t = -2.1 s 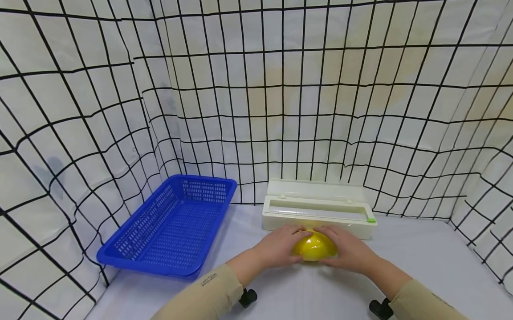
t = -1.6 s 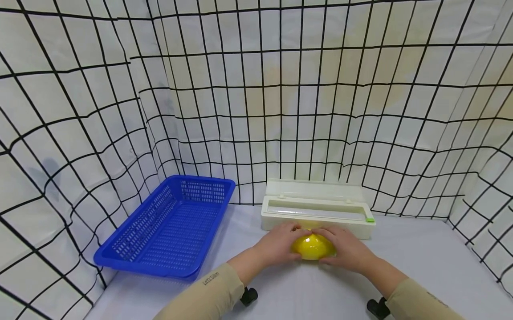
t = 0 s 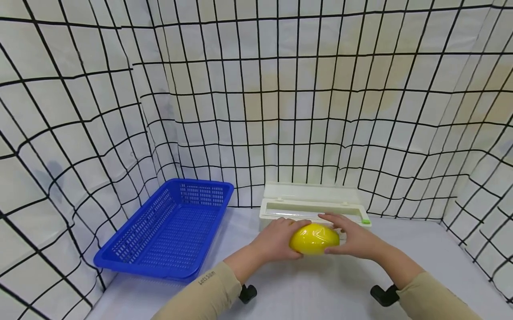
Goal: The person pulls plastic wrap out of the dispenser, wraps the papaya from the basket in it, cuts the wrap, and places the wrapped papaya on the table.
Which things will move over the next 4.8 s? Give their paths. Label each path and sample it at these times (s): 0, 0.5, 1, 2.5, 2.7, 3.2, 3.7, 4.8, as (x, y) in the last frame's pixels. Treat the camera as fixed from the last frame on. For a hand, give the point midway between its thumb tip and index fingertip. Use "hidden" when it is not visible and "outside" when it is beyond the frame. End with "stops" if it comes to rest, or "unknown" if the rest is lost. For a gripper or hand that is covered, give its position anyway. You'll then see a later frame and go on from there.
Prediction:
yellow papaya: (314, 239) (311, 233) (309, 229) (314, 221) (313, 220) (311, 216) (312, 208) (315, 181)
clear plastic wrap sheet: (317, 235) (312, 229) (310, 227) (314, 220) (314, 219) (312, 215) (312, 208) (315, 189)
left hand: (297, 238) (297, 232) (292, 224) (297, 221) (296, 220) (294, 215) (290, 207) (293, 181)
right hand: (309, 232) (302, 234) (302, 230) (304, 217) (307, 215) (304, 216) (305, 207) (310, 177)

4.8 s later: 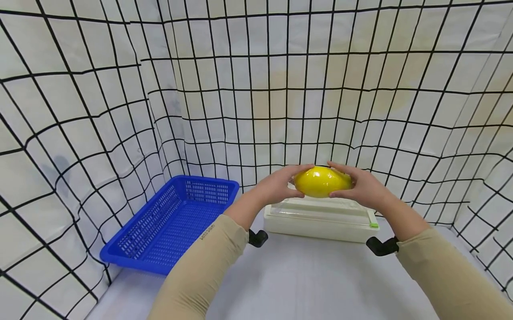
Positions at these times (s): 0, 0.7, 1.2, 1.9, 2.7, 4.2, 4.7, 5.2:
yellow papaya: (322, 181) (321, 207) (320, 229) (318, 226) (320, 220) (319, 217) (319, 214) (320, 202)
clear plastic wrap sheet: (322, 190) (321, 207) (321, 228) (319, 225) (317, 219) (320, 217) (319, 214) (320, 204)
left hand: (300, 181) (300, 203) (303, 225) (301, 222) (291, 212) (302, 216) (298, 213) (297, 200)
right hand: (317, 178) (319, 203) (315, 223) (315, 228) (313, 222) (316, 221) (317, 216) (319, 204)

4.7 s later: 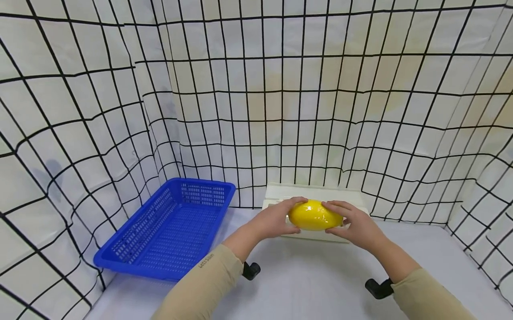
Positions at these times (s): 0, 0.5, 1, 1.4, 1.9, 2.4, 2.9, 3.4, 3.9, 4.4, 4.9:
yellow papaya: (315, 215) (316, 204) (318, 193) (320, 191) (319, 211) (317, 226) (318, 228) (317, 224) (317, 220) (319, 205) (320, 199)
clear plastic wrap sheet: (315, 215) (315, 205) (317, 199) (320, 197) (319, 212) (318, 227) (320, 230) (318, 225) (318, 221) (319, 209) (321, 205)
left hand: (294, 214) (293, 202) (294, 192) (295, 189) (293, 205) (296, 222) (299, 230) (299, 224) (296, 219) (297, 204) (298, 198)
right hand: (314, 218) (315, 206) (317, 195) (319, 191) (318, 211) (316, 223) (315, 224) (316, 227) (318, 221) (320, 208) (321, 200)

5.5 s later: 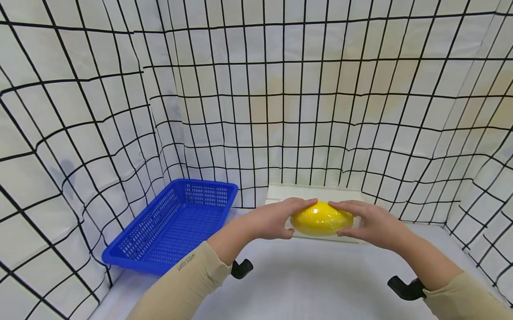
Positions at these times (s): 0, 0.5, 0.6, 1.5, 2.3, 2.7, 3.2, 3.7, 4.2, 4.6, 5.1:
yellow papaya: (321, 219) (320, 246) (319, 250) (317, 249) stops
clear plastic wrap sheet: (321, 219) (319, 240) (319, 242) (317, 242) (297, 240) stops
left hand: (296, 216) (295, 244) (295, 248) (296, 249) (297, 238) (313, 223) (338, 217) (353, 220) stops
right hand: (322, 219) (318, 248) (317, 251) (311, 252) (320, 245) (338, 231) (354, 222) stops

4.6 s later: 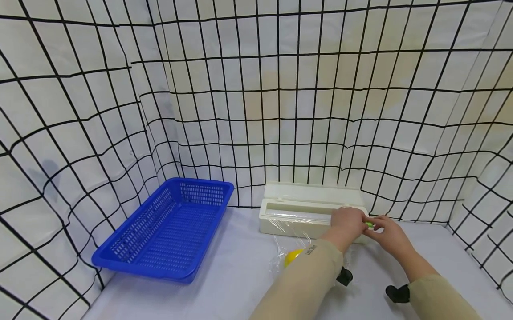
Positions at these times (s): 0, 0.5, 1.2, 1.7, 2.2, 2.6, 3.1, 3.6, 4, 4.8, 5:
green slide cutter: (369, 224) (367, 224) (363, 223) (360, 222) (359, 223) (360, 223) (360, 223) (360, 223) (361, 224) (359, 223) (352, 223)
left hand: (356, 224) (352, 223) (349, 225) (346, 223) (348, 223) (349, 224) (348, 223) (348, 223) (347, 226) (343, 226) (340, 225)

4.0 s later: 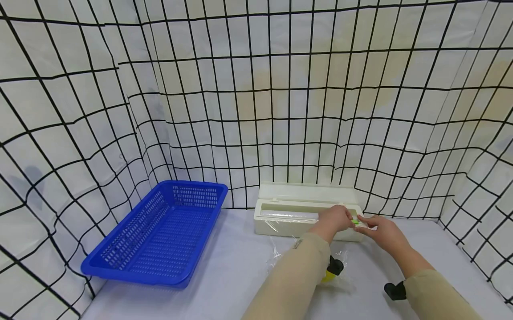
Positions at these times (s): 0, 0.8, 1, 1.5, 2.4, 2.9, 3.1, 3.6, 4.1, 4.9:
green slide cutter: (355, 222) (353, 222) (347, 222) (343, 221) (341, 221) (322, 219) (315, 220) stops
left hand: (342, 224) (338, 225) (335, 224) (330, 224) (325, 224) (308, 222) (302, 222) (300, 222) (306, 220) (306, 223)

